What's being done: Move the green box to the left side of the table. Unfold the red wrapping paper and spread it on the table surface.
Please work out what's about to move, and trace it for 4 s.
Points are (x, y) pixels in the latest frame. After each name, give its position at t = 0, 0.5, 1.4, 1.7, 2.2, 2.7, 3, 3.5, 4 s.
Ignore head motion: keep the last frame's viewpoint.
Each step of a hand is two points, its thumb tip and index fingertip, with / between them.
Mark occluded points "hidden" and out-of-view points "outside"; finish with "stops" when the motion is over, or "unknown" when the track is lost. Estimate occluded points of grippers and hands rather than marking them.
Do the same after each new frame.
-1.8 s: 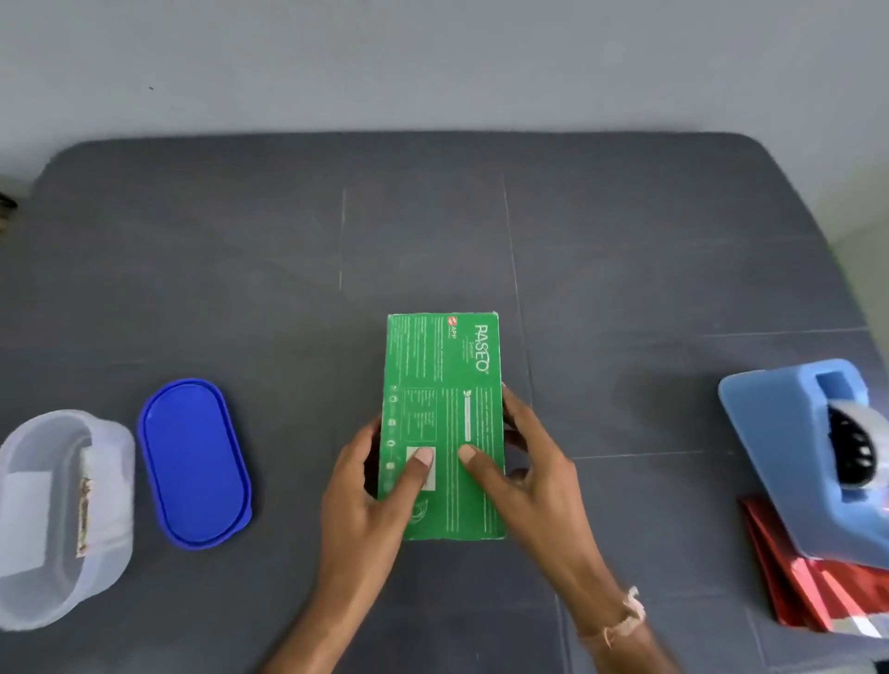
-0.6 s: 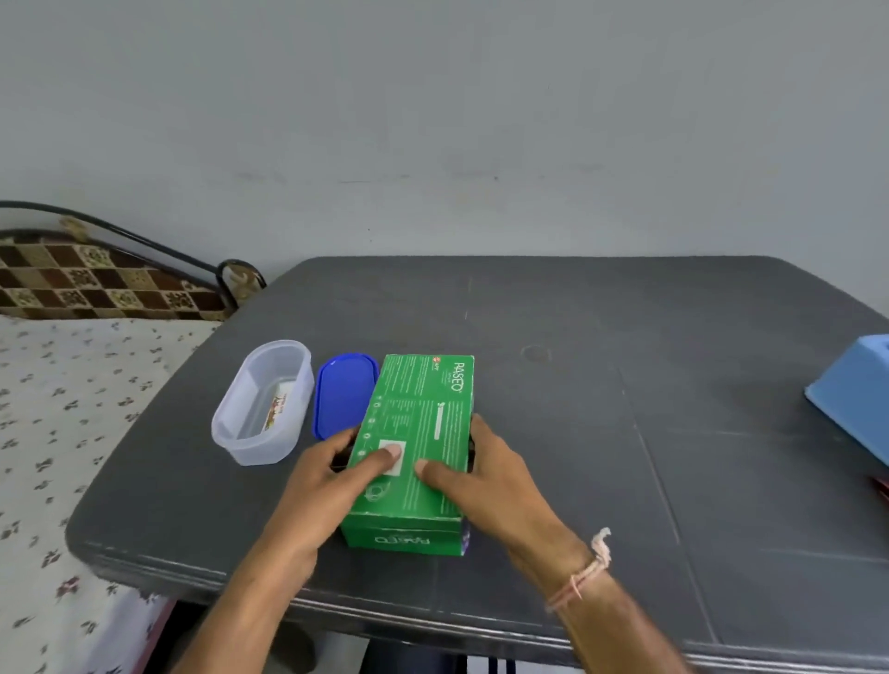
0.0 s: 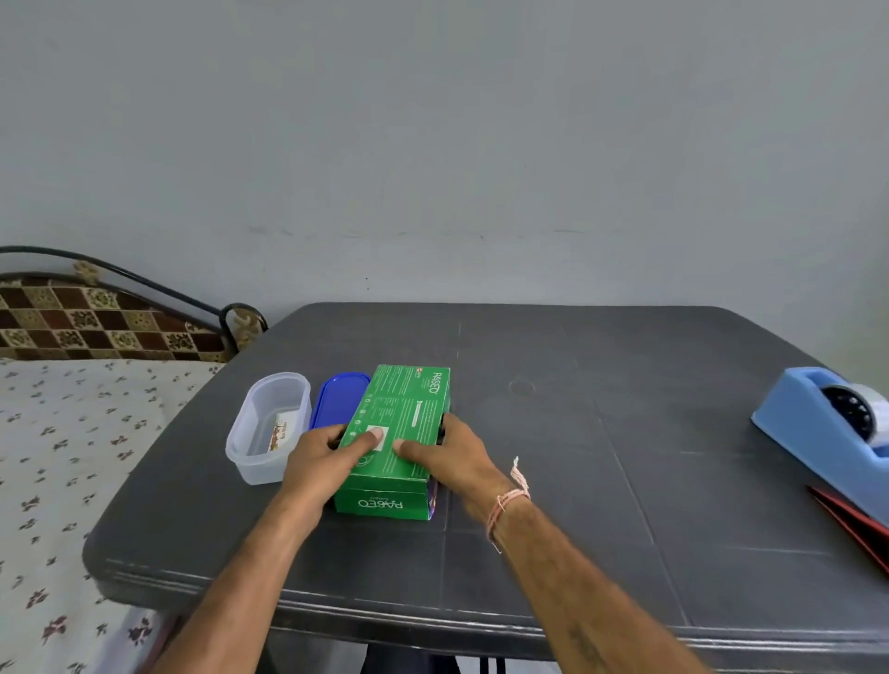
green tissue box: (397, 438) (383, 440) (375, 440) stops
red and silver wrapping paper: (856, 525) (856, 525) (856, 525) (856, 525) (848, 542) (655, 455) (581, 427) (602, 444) (584, 457)
blue tape dispenser: (831, 434) (831, 434) (831, 434) (846, 438) (869, 432) stops
left hand: (381, 430)/(379, 436) (368, 431)/(365, 435) (801, 474)/(766, 486) (884, 493)/(813, 495) (808, 480)/(795, 467) (616, 422)/(613, 415) (570, 417)/(568, 402) (586, 400)/(589, 410) (562, 409)/(522, 387)
right hand: (392, 449)/(411, 428) (384, 448)/(403, 428) (880, 454)/outside (880, 474)/outside outside (678, 483)/(697, 412) (608, 453)/(613, 447) (602, 354)/(604, 352) (643, 432)/(631, 444)

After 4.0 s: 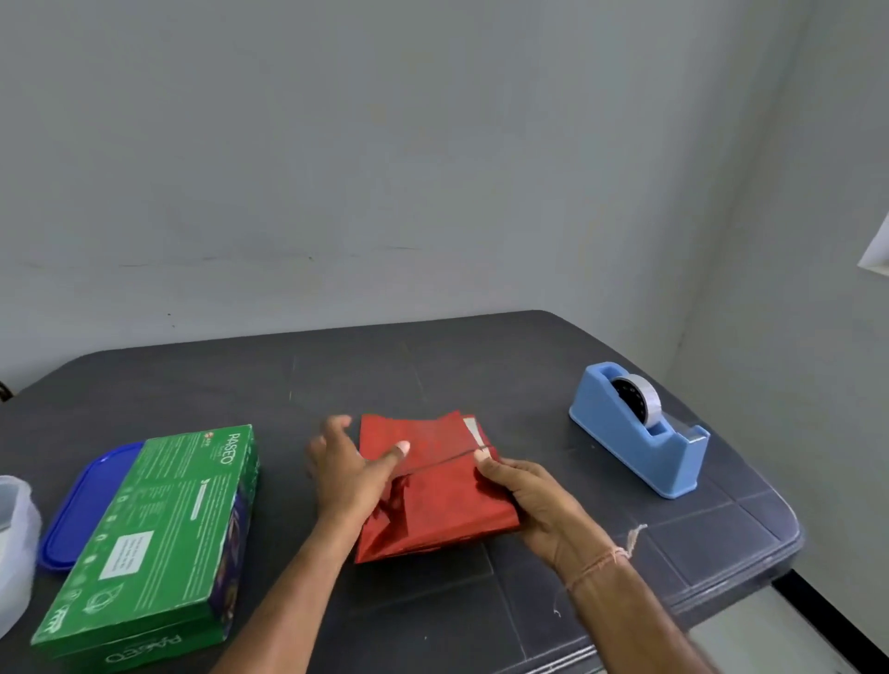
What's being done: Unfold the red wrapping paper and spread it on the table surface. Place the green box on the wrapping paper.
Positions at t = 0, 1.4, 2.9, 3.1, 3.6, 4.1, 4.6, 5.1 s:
green tissue box: (160, 542) (160, 542) (160, 542) (160, 542) (160, 542) (160, 542) (160, 542) (172, 467)
red and silver wrapping paper: (432, 486) (492, 533) (473, 495) (439, 496) (468, 514) (437, 539) (469, 547) (480, 529)
left hand: (399, 445)/(356, 427) (441, 427)/(402, 393) (400, 474)/(398, 454) (329, 477)/(330, 446) (443, 518)/(396, 462) (418, 534)/(356, 481) (324, 484)/(266, 428) (230, 465)/(161, 411)
right hand: (473, 458)/(465, 473) (548, 445)/(537, 453) (487, 468)/(479, 469) (539, 446)/(527, 447) (555, 380)/(556, 358) (489, 512)/(481, 458) (428, 510)/(424, 455) (361, 555)/(356, 507)

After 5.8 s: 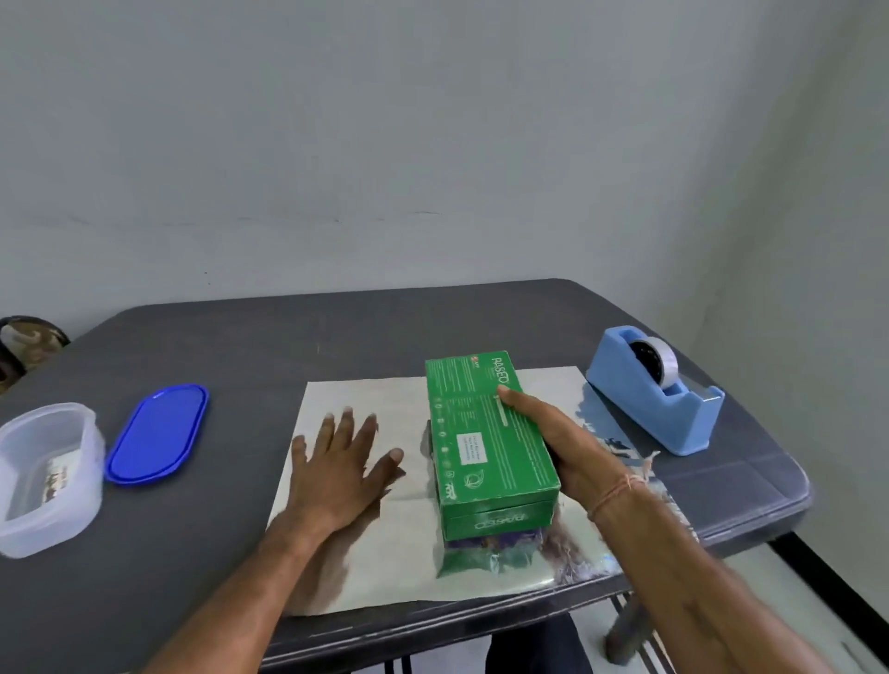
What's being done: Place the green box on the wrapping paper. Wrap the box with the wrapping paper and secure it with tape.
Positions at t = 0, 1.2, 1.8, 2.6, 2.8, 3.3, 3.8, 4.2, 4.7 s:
green tissue box: (486, 438) (440, 436) (440, 435) (442, 443) (443, 444) (440, 444) (442, 441) (441, 441) (435, 460)
red and silver wrapping paper: (420, 493) (376, 489) (376, 489) (376, 489) (376, 489) (380, 487) (377, 487) (365, 486) (362, 481)
left hand: (392, 448)/(372, 413) (408, 413)/(411, 393) (412, 415)/(407, 384) (417, 422)/(393, 370) (415, 420)/(392, 369) (414, 425)/(394, 370) (415, 420)/(388, 370) (415, 429)/(397, 375) (461, 358)/(416, 359)
right hand: (498, 394)/(481, 415) (470, 404)/(450, 404) (469, 404)/(456, 399) (470, 414)/(466, 414) (509, 405)/(534, 391) (525, 437)/(557, 425) (522, 412)/(538, 421) (458, 399)/(451, 374) (440, 443)/(435, 407)

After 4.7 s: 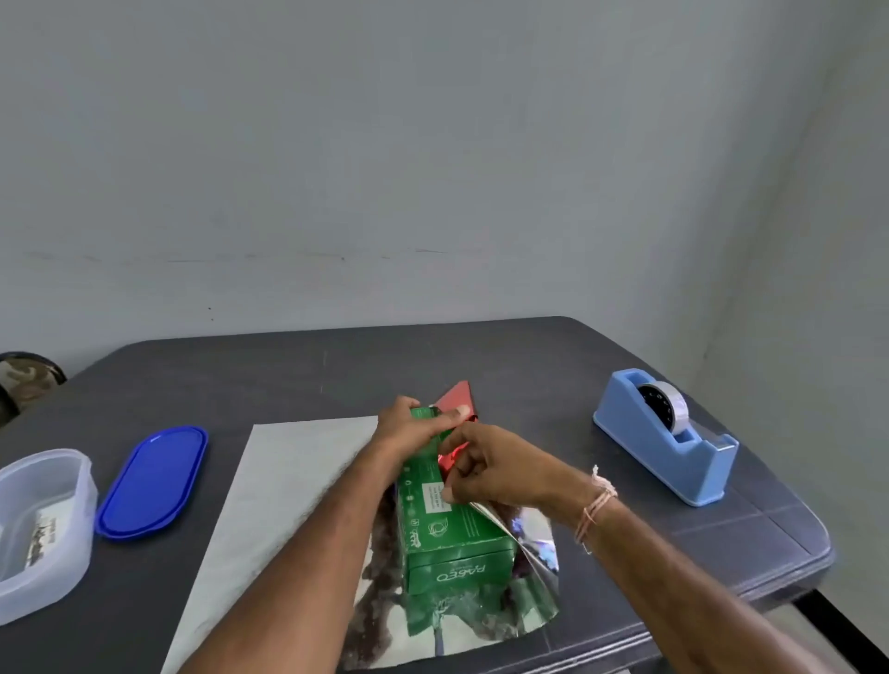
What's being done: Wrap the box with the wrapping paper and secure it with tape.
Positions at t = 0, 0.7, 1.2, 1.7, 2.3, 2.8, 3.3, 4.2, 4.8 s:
green tissue box: (444, 511) (440, 503) (430, 497) (426, 499) (430, 498) (423, 505) stops
red and silver wrapping paper: (368, 535) (377, 548) (376, 536) (466, 508) (464, 497) (335, 532) (324, 526) (323, 530) (322, 519)
left hand: (471, 404)/(423, 402) (453, 422)/(424, 409) (451, 418)/(423, 411) (479, 393)/(461, 402) (458, 367)/(431, 348) (430, 443)/(417, 422) (451, 468)/(409, 422) (451, 478)/(411, 427) (448, 482)/(417, 432)
right hand: (451, 494)/(444, 455) (491, 546)/(484, 511) (474, 520)/(469, 442) (472, 529)/(461, 433) (473, 526)/(461, 431) (454, 521)/(463, 432) (446, 528)/(464, 436) (440, 545)/(468, 439) (520, 469)/(582, 396)

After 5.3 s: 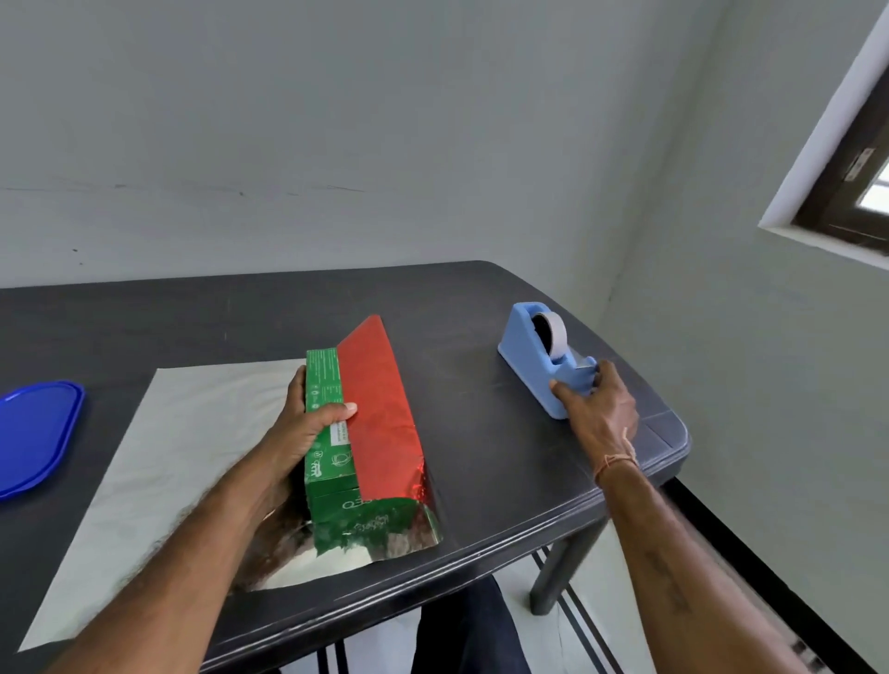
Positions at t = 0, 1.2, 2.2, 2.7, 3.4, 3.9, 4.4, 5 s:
blue tape dispenser: (545, 359) (490, 359) (471, 358) stops
piece of clear tape: hidden hidden (509, 368) (508, 373) (512, 396) (354, 370) (346, 382) (345, 389)
right hand: (548, 383)/(583, 370) (508, 350)/(512, 362) (506, 374)/(508, 383) (510, 377)/(505, 391) (509, 397)/(504, 407) (340, 367)/(347, 361) (342, 388)/(349, 383) (337, 389)/(342, 377)

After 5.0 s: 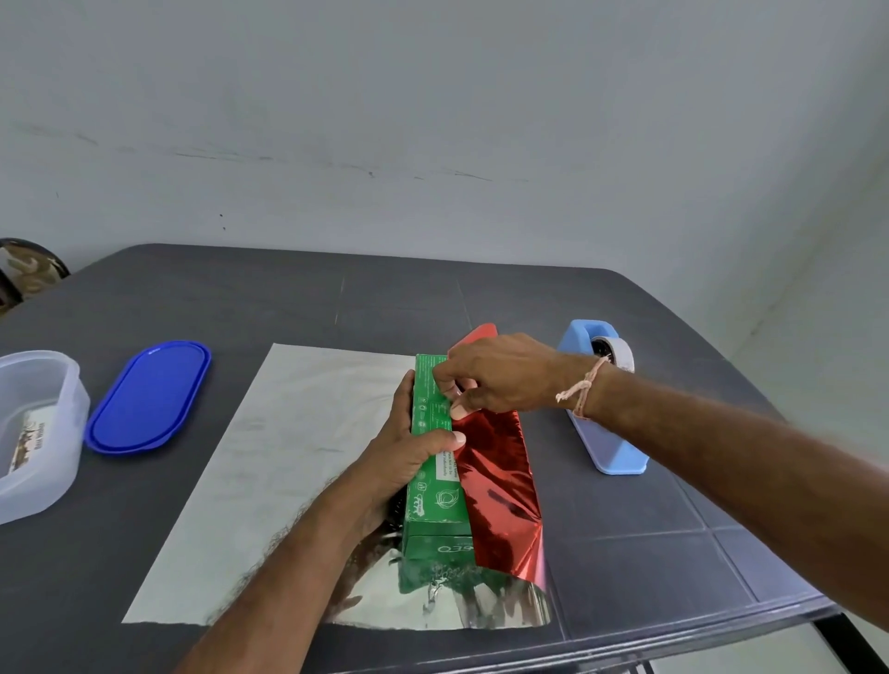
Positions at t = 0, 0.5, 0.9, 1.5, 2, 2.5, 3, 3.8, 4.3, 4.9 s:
piece of clear tape: hidden hidden hidden hidden hidden hidden (649, 418) (642, 455) (502, 388) (451, 370)
right hand: (445, 406)/(451, 393) (446, 410)/(454, 365) (432, 394)/(459, 372) (449, 374)/(469, 364) (638, 393)/(640, 412) (646, 398)/(640, 400) (648, 424)/(645, 434) (635, 457)/(629, 470) (502, 391)/(513, 390) (454, 371)/(461, 357)

